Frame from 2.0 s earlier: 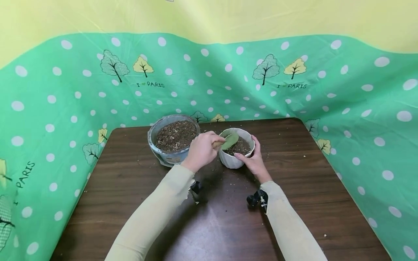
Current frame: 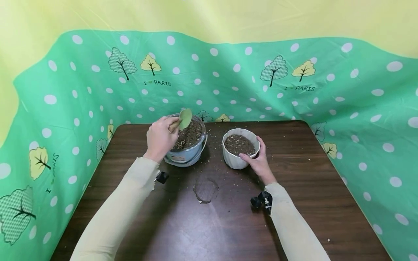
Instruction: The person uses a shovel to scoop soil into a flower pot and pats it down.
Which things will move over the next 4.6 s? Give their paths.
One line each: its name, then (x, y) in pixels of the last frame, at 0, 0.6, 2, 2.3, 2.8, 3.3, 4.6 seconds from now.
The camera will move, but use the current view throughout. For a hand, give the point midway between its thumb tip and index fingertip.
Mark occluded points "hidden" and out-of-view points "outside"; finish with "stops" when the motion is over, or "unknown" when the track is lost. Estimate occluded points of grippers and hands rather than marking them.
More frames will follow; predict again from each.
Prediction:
small green shovel with wooden handle: (181, 122) (165, 133) (178, 137) (177, 137) (172, 136) (173, 132) (220, 139)
left hand: (184, 122) (168, 133) (183, 136) (180, 137) (174, 137) (174, 134) (223, 139)

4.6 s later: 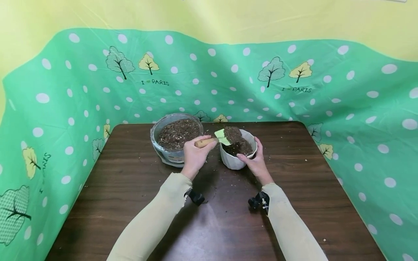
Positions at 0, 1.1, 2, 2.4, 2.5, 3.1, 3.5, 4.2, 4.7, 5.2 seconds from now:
small green shovel with wooden handle: (217, 138) (233, 146) (226, 140) (224, 140) (223, 139) (211, 131) (177, 126) (160, 134) (168, 142) (173, 141)
left hand: (220, 139) (238, 146) (231, 141) (228, 141) (228, 141) (212, 134) (179, 128) (162, 136) (172, 141) (177, 139)

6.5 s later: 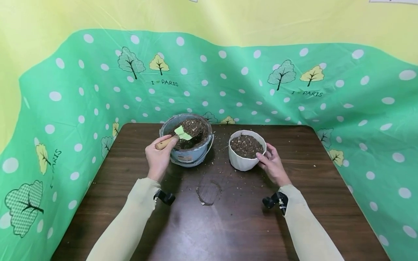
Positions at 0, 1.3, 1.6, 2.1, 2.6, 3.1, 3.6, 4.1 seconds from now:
small green shovel with wooden handle: (179, 136) (181, 132) (182, 130) (200, 129) (220, 135) (230, 144) (236, 147) (232, 142)
left hand: (179, 137) (180, 134) (182, 132) (200, 130) (221, 136) (232, 144) (238, 147) (234, 143)

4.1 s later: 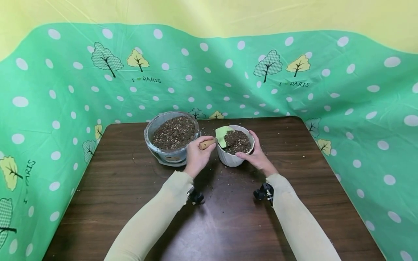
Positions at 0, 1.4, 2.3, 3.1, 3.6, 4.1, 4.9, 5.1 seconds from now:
small green shovel with wooden handle: (219, 139) (165, 126) (156, 130) (168, 139) (168, 137) (169, 137) (164, 136) (165, 135)
left hand: (221, 141) (165, 128) (157, 132) (170, 138) (173, 137) (173, 138) (165, 136) (165, 136)

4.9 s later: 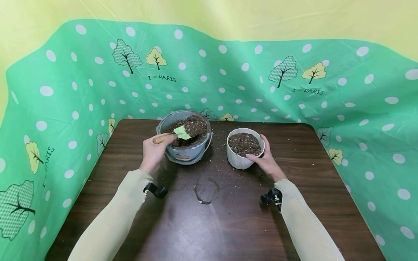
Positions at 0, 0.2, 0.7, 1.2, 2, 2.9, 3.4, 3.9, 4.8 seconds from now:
small green shovel with wooden handle: (178, 133) (178, 133) (184, 130) (196, 128) (227, 140) (234, 145) (229, 140) (226, 135) (190, 124)
left hand: (179, 134) (179, 134) (182, 131) (195, 129) (227, 140) (236, 145) (231, 141) (228, 137) (190, 125)

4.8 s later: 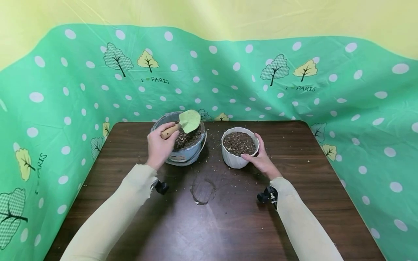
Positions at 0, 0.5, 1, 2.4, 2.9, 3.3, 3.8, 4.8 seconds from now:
small green shovel with wooden handle: (183, 125) (163, 127) (161, 122) (165, 137) (166, 136) (165, 134) (166, 133) (180, 129)
left hand: (183, 126) (164, 128) (161, 133) (168, 135) (169, 134) (168, 134) (166, 134) (179, 129)

